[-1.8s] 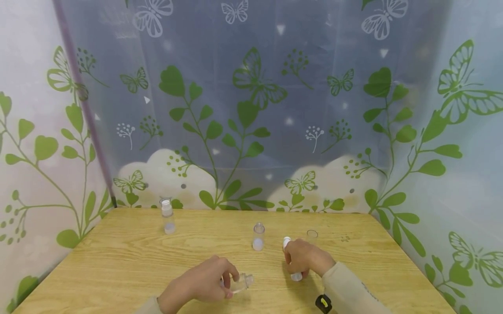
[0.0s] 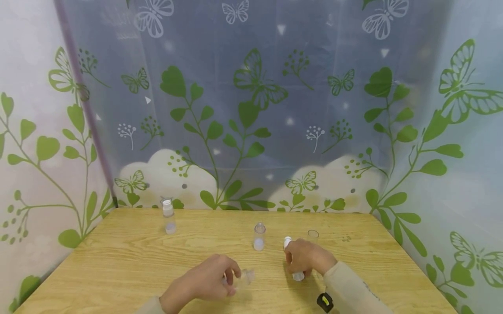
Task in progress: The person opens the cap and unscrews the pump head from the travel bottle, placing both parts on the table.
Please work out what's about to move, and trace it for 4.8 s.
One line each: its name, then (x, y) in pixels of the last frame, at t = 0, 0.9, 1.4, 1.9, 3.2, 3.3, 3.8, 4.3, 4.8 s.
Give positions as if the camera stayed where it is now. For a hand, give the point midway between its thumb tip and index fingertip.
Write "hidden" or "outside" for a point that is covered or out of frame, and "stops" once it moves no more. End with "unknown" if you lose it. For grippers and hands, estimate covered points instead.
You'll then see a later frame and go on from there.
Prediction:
clear plastic bottle body: (242, 277) (255, 253) (253, 257) (258, 259) (261, 261) stops
left hand: (238, 280) (254, 257) (255, 254) (261, 255) (262, 259) stops

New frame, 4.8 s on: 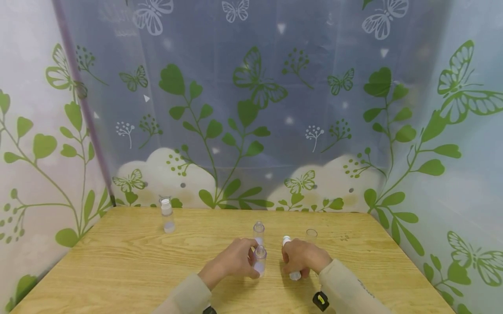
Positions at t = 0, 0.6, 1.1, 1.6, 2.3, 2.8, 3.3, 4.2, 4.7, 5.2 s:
clear plastic bottle body: (168, 222) (168, 222) (168, 222) (168, 222) (168, 222) (170, 223) (179, 232) (223, 279) (235, 292) (237, 296)
white pump head: (166, 208) (166, 208) (166, 208) (166, 208) (166, 208) (167, 209) (181, 214) (239, 270) (253, 283) (255, 287)
clear plastic cap: (165, 201) (165, 201) (165, 201) (165, 201) (165, 201) (166, 203) (182, 208) (245, 265) (259, 281) (261, 285)
left hand: (259, 259) (241, 249) (213, 238) (181, 232) (167, 223) (177, 221) (185, 232) (224, 282) (231, 293) (235, 296)
right hand: (286, 262) (284, 257) (284, 251) (281, 261) (279, 276) (279, 278) (279, 280) (266, 269) (259, 273) (254, 283)

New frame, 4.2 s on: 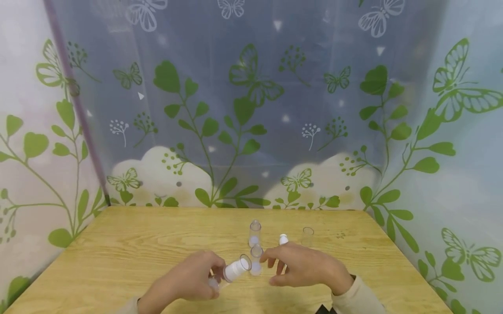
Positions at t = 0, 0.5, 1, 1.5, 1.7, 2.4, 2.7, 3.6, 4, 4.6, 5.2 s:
clear plastic bottle body: (219, 279) (231, 292) (233, 295) (234, 294) (234, 292) (236, 291) (235, 291) (226, 286) stops
white pump head: (235, 270) (249, 283) (251, 286) (253, 285) (253, 284) (254, 283) (254, 282) (243, 278) stops
clear plastic cap: (241, 265) (255, 280) (257, 284) (259, 283) (260, 282) (262, 281) (261, 280) (276, 262) (282, 262) (293, 267) hidden
left hand: (221, 282) (227, 293) (232, 296) (237, 292) (238, 291) (239, 291) (238, 291) (226, 286) stops
right hand: (263, 268) (255, 272) (250, 282) (251, 282) (251, 281) (252, 283) (250, 282) (272, 262) (275, 260) (283, 265) (304, 275)

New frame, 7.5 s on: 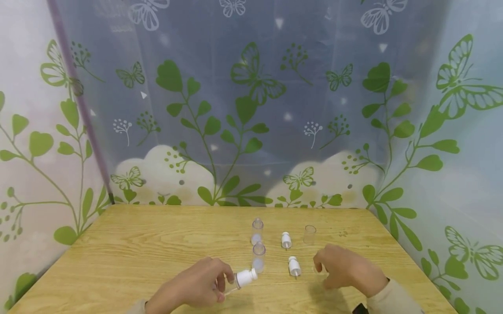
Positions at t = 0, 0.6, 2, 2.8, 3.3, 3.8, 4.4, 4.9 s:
clear plastic bottle body: (229, 285) (232, 290) (236, 293) stops
white pump head: (246, 277) (250, 282) (253, 286) (253, 285) (251, 281) (253, 281) (252, 286) (251, 285)
left hand: (227, 285) (231, 290) (239, 293) (239, 292) (237, 289) (236, 289) (237, 292) (237, 293)

